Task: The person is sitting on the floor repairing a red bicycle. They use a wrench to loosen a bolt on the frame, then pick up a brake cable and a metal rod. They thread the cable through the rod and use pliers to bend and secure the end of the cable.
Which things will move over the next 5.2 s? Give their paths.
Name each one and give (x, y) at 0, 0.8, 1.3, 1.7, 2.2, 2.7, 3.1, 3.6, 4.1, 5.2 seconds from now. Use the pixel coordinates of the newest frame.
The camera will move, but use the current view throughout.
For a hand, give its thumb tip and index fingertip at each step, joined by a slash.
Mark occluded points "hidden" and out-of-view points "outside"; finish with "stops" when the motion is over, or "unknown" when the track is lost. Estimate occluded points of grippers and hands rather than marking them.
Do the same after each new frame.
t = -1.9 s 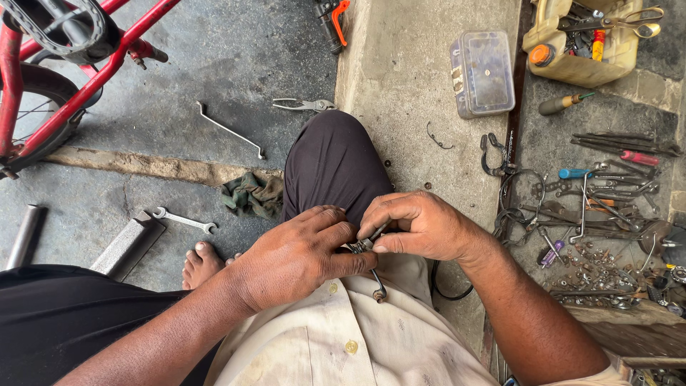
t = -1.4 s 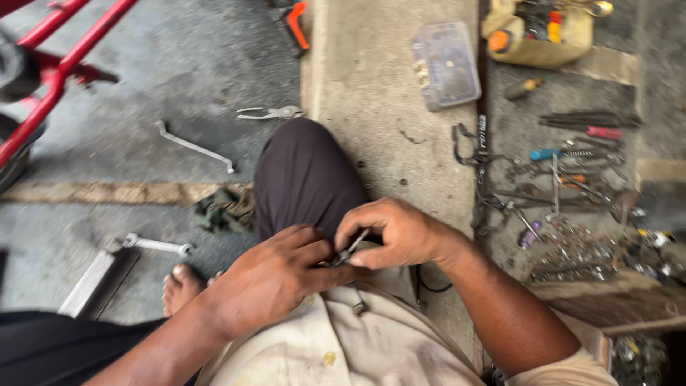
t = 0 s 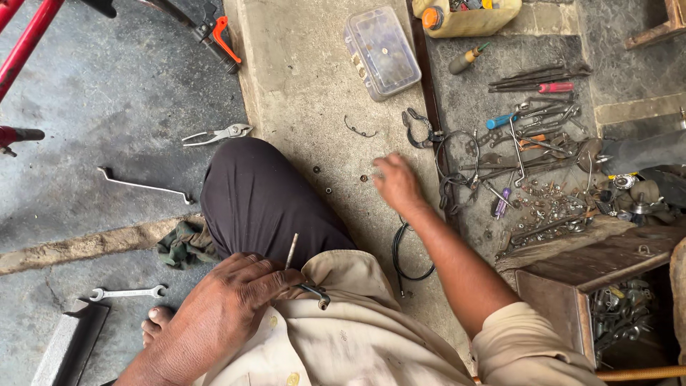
small metal nut: (378, 175) (305, 208) (295, 215) (300, 221) (304, 223) (306, 223) (309, 224) (307, 240) (308, 257) hidden
left hand: (266, 301)/(298, 274) (279, 298)/(300, 260) (274, 287)/(298, 256) (277, 294)/(299, 262) (286, 291)/(303, 263) (285, 294)/(303, 266) (287, 293)/(306, 265) (275, 307)/(307, 275) (286, 312)/(313, 280) (280, 300)/(299, 266)
right hand: (377, 181)/(378, 164) (316, 209)/(307, 200) (309, 219)/(300, 211) (307, 222)/(299, 211) (331, 176)/(303, 197) (314, 216)/(304, 216) (318, 207)/(301, 206) (304, 239)/(296, 240) (313, 248)/(311, 241) (328, 178)/(322, 166)

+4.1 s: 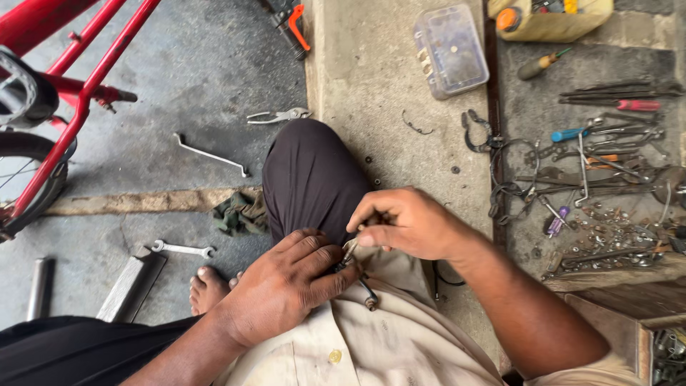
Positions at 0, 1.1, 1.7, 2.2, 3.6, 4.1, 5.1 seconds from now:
small dark washer: (369, 160) (364, 168) (362, 209) (356, 226) hidden hidden hidden
left hand: (327, 291)/(357, 264) (322, 280)/(344, 251) (329, 285)/(356, 261) (330, 282)/(353, 259) (321, 273)/(344, 251) (318, 278)/(345, 256) (321, 279)/(345, 255)
right hand: (358, 236)/(356, 230) (372, 176)/(368, 164) (367, 209)/(368, 203) (364, 229)/(364, 223) (436, 196)/(430, 190) (436, 216)/(437, 211) (433, 220)/(431, 212)

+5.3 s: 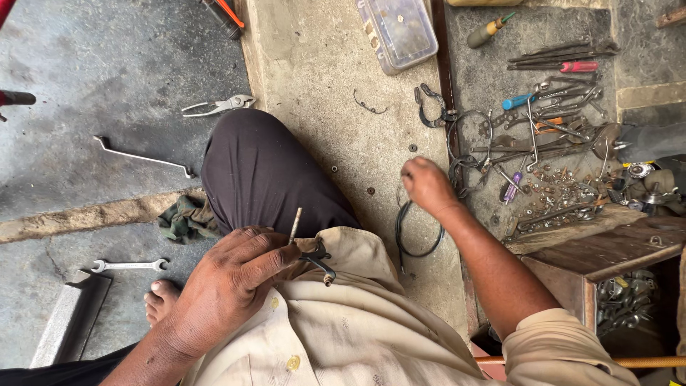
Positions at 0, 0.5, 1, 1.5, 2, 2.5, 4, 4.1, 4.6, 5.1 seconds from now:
coiled black brake cable: (419, 228) (411, 210) (398, 227) stops
curved wire brake spring: (401, 187) (415, 169) (405, 155) (347, 143) stops
small metal nut: (371, 191) (371, 191) (371, 191) (371, 191) (327, 182) (309, 215) (310, 215) (317, 215) (310, 223) (313, 211)
left hand: (275, 278)/(298, 248) (273, 278)/(296, 250) (271, 279)/(297, 250) (269, 277)/(295, 250) (271, 275)/(298, 247) (278, 276)/(302, 253) (288, 273)/(304, 254) stops
right hand: (404, 178)/(405, 176) (417, 173)/(414, 171) (413, 157)/(405, 154) (381, 152)/(387, 137) (338, 180)/(330, 169) (322, 216)/(309, 209) (320, 216)/(308, 207) (316, 213)/(331, 209) (334, 160)/(301, 175) (359, 161)/(325, 160)

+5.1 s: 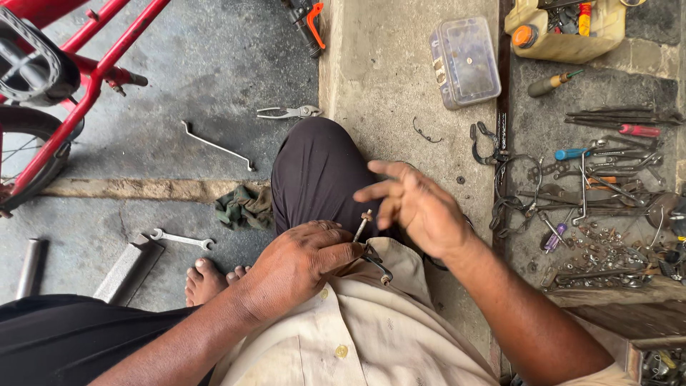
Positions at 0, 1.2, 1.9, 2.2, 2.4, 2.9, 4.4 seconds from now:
bicycle brake caliper with long bolt: (366, 251) (363, 247) (364, 248) (360, 246) (361, 245) (358, 246) (350, 237)
small metal nut: (367, 217) (363, 221) (362, 219) (357, 215) (357, 216) (352, 218) (342, 215)
left hand: (341, 265)/(361, 248) (336, 266)/(357, 248) (339, 262)/(355, 247) (338, 260)/(355, 241) (337, 259)/(356, 239) (335, 262)/(354, 241) (326, 257)/(344, 235)
right hand: (414, 179)/(382, 175) (364, 226)/(354, 221) (390, 178)/(363, 202) (421, 149)/(376, 161) (411, 176)/(371, 174) (419, 168)/(376, 172) (387, 190)/(349, 180)

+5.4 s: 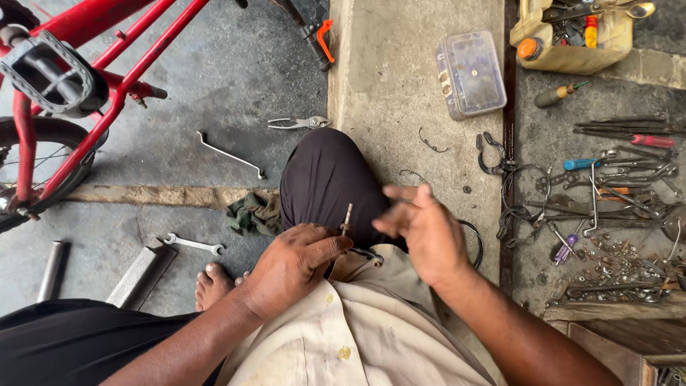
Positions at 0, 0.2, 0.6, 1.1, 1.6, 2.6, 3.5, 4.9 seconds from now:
bicycle brake caliper with long bolt: (352, 247) (353, 247) (353, 247) (352, 248) (351, 238) (335, 225) (335, 233) (328, 209)
curved wire brake spring: (415, 174) (415, 174) (415, 174) (415, 174) (415, 174) (415, 174) (415, 174) (360, 174)
left hand: (329, 262)/(348, 242) (333, 260)/(349, 240) (331, 261)/(350, 240) (331, 260)/(350, 241) (325, 258)/(350, 244) (342, 230)/(339, 217) (341, 237)/(334, 232) (328, 217)/(320, 216)
right hand: (426, 179)/(387, 187) (398, 210)/(360, 205) (409, 202)/(370, 203) (406, 194)/(377, 186) (356, 226)/(351, 216) (364, 229)/(360, 215) (358, 240)/(362, 229) (376, 199)/(380, 197)

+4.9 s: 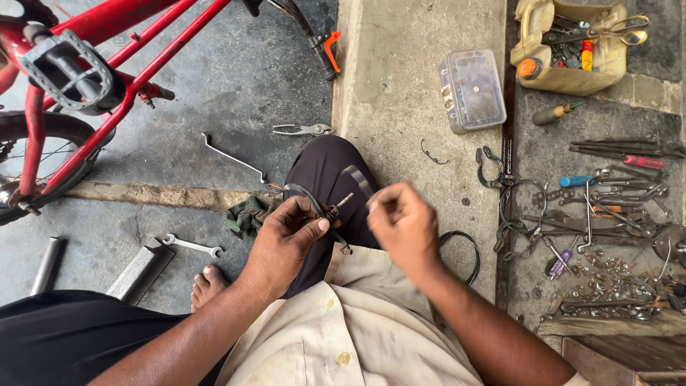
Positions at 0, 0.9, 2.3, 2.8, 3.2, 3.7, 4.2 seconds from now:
bicycle brake caliper with long bolt: (327, 214) (336, 217) (323, 237) stops
curved wire brake spring: (359, 180) (325, 205) (323, 226) (324, 227) (321, 228) stops
left hand: (326, 223)/(319, 222) (334, 229)/(328, 226) (329, 236)/(322, 230) (330, 239)/(322, 232) stops
right hand: (375, 206)/(378, 204) (346, 225)/(358, 224) (347, 234)/(341, 219) (343, 238)/(339, 222) (339, 243)/(340, 227) (346, 233)/(350, 232) (344, 238)/(348, 229)

